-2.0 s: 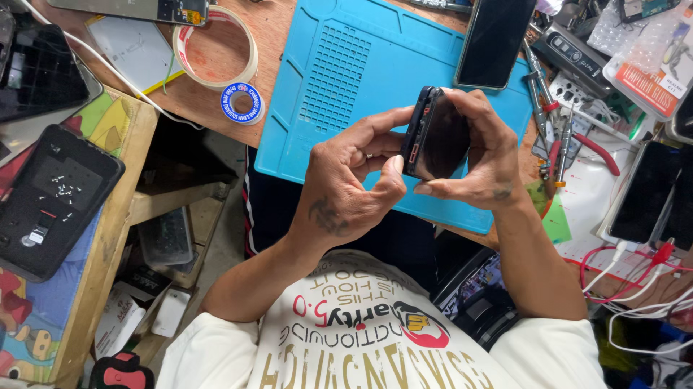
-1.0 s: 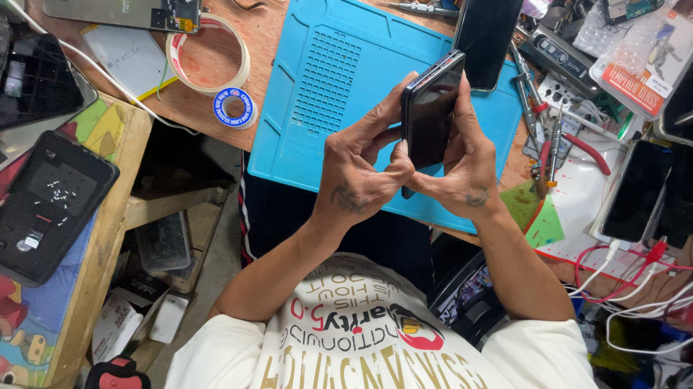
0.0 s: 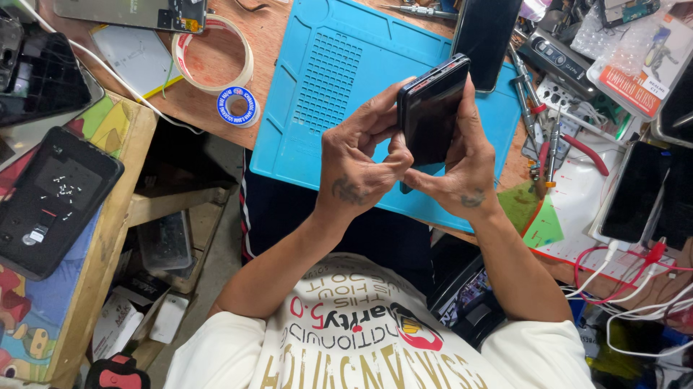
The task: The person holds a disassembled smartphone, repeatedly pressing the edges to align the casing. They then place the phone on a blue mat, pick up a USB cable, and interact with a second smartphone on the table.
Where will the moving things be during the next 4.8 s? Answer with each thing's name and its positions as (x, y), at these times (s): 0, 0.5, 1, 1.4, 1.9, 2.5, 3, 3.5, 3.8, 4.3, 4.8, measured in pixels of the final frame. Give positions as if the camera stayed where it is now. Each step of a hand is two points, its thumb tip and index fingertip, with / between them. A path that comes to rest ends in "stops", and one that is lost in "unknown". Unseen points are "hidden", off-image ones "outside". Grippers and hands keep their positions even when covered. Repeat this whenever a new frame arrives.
disassembled black smartphone: (432, 113) (438, 113) (441, 145) (442, 162) (443, 171) (448, 176) (446, 176) (444, 182) (442, 184) (443, 181) (450, 181)
left hand: (419, 155)/(406, 83) (417, 162)/(420, 87) (427, 139)/(435, 80) (431, 135)/(433, 109) (410, 150)/(424, 134) (418, 162)/(429, 147) (418, 166)/(423, 159) (415, 178)/(395, 174) (409, 180)/(391, 173) (415, 177)/(393, 172) (422, 174)/(408, 171)
right hand: (396, 174)/(463, 77) (408, 172)/(462, 75) (475, 151)/(412, 100) (479, 159)/(409, 136) (485, 179)/(415, 157) (491, 183)/(423, 155) (487, 201)/(412, 171) (438, 234)/(431, 131) (429, 230)/(436, 130) (444, 232)/(430, 134) (466, 227)/(430, 141)

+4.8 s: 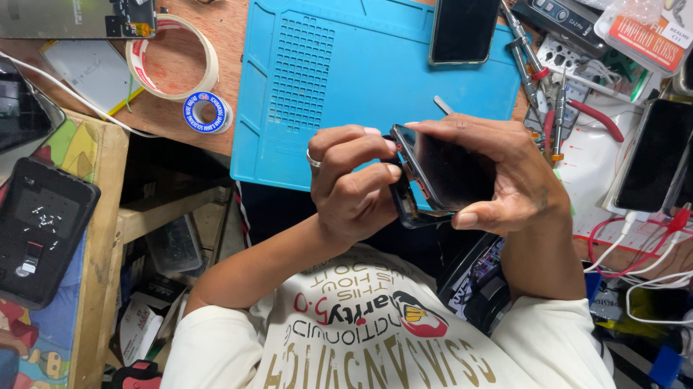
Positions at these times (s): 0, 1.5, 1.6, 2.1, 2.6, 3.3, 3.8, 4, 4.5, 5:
disassembled black smartphone: (442, 175) (430, 169) (428, 171) (422, 178) (423, 179) (422, 177) (432, 173) (437, 175) (442, 184) (439, 186)
left hand: (411, 168)/(392, 170) (388, 207)/(381, 208) (385, 206)/(377, 210) (379, 205)/(371, 212) (376, 205)/(366, 216) (383, 202)/(372, 214) (432, 190)/(420, 180) (434, 205)/(423, 183) (426, 203)/(428, 187) (420, 208)/(419, 195)
right hand: (460, 227)/(420, 127) (423, 229)/(418, 125) (424, 231)/(418, 127) (424, 233)/(406, 134) (417, 237)/(413, 132) (427, 232)/(411, 133) (478, 192)/(402, 164) (484, 184)/(408, 171) (485, 187)/(409, 179) (483, 193)/(398, 176)

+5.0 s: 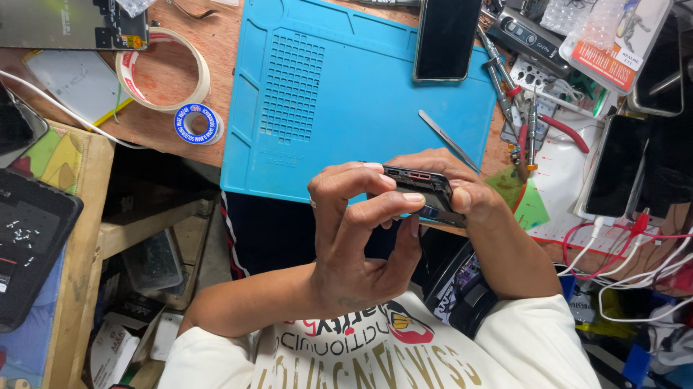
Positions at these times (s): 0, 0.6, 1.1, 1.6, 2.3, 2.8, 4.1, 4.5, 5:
disassembled black smartphone: (428, 194) (420, 199) (416, 201) (413, 192) (406, 187) (408, 182) (393, 185) (406, 198) (417, 205)
left hand: (411, 215)/(412, 202) (400, 226)/(402, 216) (403, 230)/(406, 219) (416, 213)/(397, 190) (401, 185)/(400, 169) (397, 180)/(396, 162) (397, 199)/(386, 160) (414, 208)/(407, 185) (422, 212)/(416, 189)
right hand: (469, 200)/(386, 186) (459, 213)/(377, 183) (462, 216)/(379, 183) (454, 214)/(377, 171) (427, 204)/(375, 157) (397, 188)/(403, 158) (407, 189)/(417, 178) (412, 204)/(423, 187) (419, 216)/(429, 194)

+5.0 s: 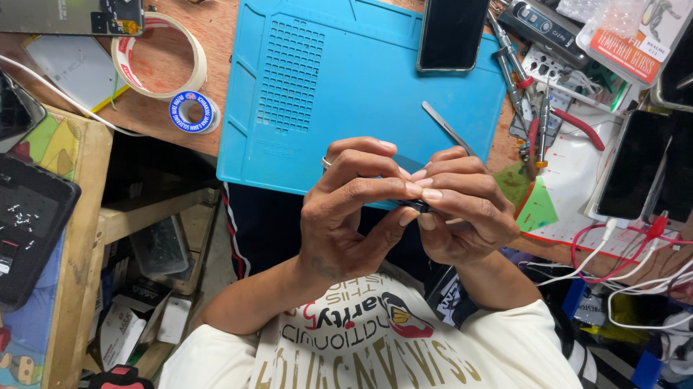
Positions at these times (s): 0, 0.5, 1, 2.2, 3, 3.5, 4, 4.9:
disassembled black smartphone: (415, 204) (425, 206) (429, 212) (405, 183) (397, 186) (371, 193) stops
left hand: (420, 211)/(414, 187) (422, 209)/(419, 190) (428, 211)/(429, 197) (404, 182)/(401, 167) (403, 198)/(392, 174) (384, 208)/(373, 180) (385, 197)/(373, 183) (384, 197)/(372, 178)
right hand: (417, 216)/(428, 193) (429, 210)/(442, 190) (431, 217)/(444, 196) (409, 189)/(420, 165) (406, 193)/(416, 168) (382, 199)/(394, 177) (380, 197)/(391, 180) (385, 192)/(387, 175)

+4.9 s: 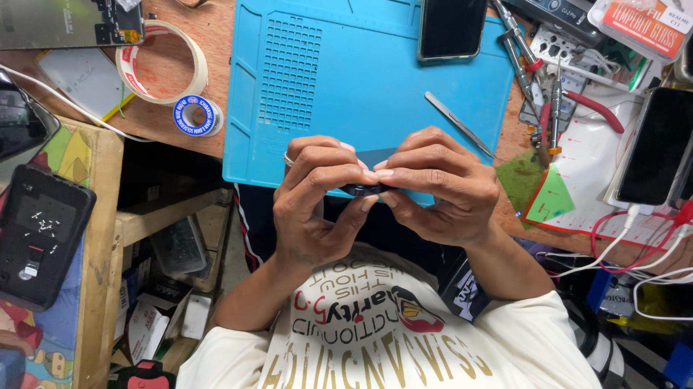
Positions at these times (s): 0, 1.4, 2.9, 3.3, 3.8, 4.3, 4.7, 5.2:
disassembled black smartphone: (365, 189) (397, 176) (383, 184) (382, 184) (393, 158) (393, 129) stops
left hand: (381, 195)/(368, 176) (383, 146)/(376, 81) (366, 160)/(370, 132) (367, 164)/(369, 131) (394, 179)/(360, 98) (381, 157)/(356, 101) (364, 143)/(351, 101) (346, 141)/(337, 107)
right hand: (383, 189)/(384, 172) (449, 175)/(369, 180) (426, 176)/(365, 190) (426, 180)/(364, 191) (405, 197)/(382, 112) (385, 185)/(404, 82) (372, 181)/(417, 83) (362, 180)/(418, 83)

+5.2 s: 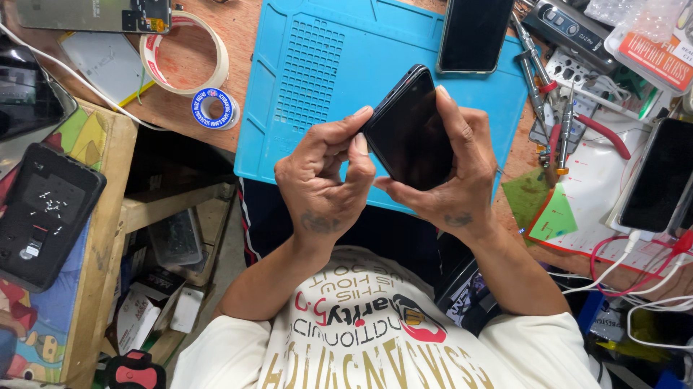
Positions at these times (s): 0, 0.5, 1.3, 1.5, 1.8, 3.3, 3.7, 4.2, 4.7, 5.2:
disassembled black smartphone: (409, 132) (410, 136) (404, 147) (400, 158) (407, 168) (423, 188) (408, 178) (417, 175) (416, 182) (413, 181)
left hand: (366, 144)/(361, 110) (355, 147)/(359, 131) (359, 153)/(365, 111) (368, 142)/(382, 122) (389, 160)/(385, 129) (405, 173)/(386, 147) (387, 176)/(367, 146) (353, 179)/(363, 161) (351, 189)/(349, 161) (354, 195)/(349, 168)
right hand: (376, 184)/(442, 93) (382, 187)/(438, 97) (399, 206)/(417, 98) (410, 208)/(405, 106) (422, 212)/(397, 117) (458, 192)/(384, 180) (426, 229)/(400, 140) (407, 239)/(423, 123) (410, 241)/(421, 130) (415, 239)/(415, 129)

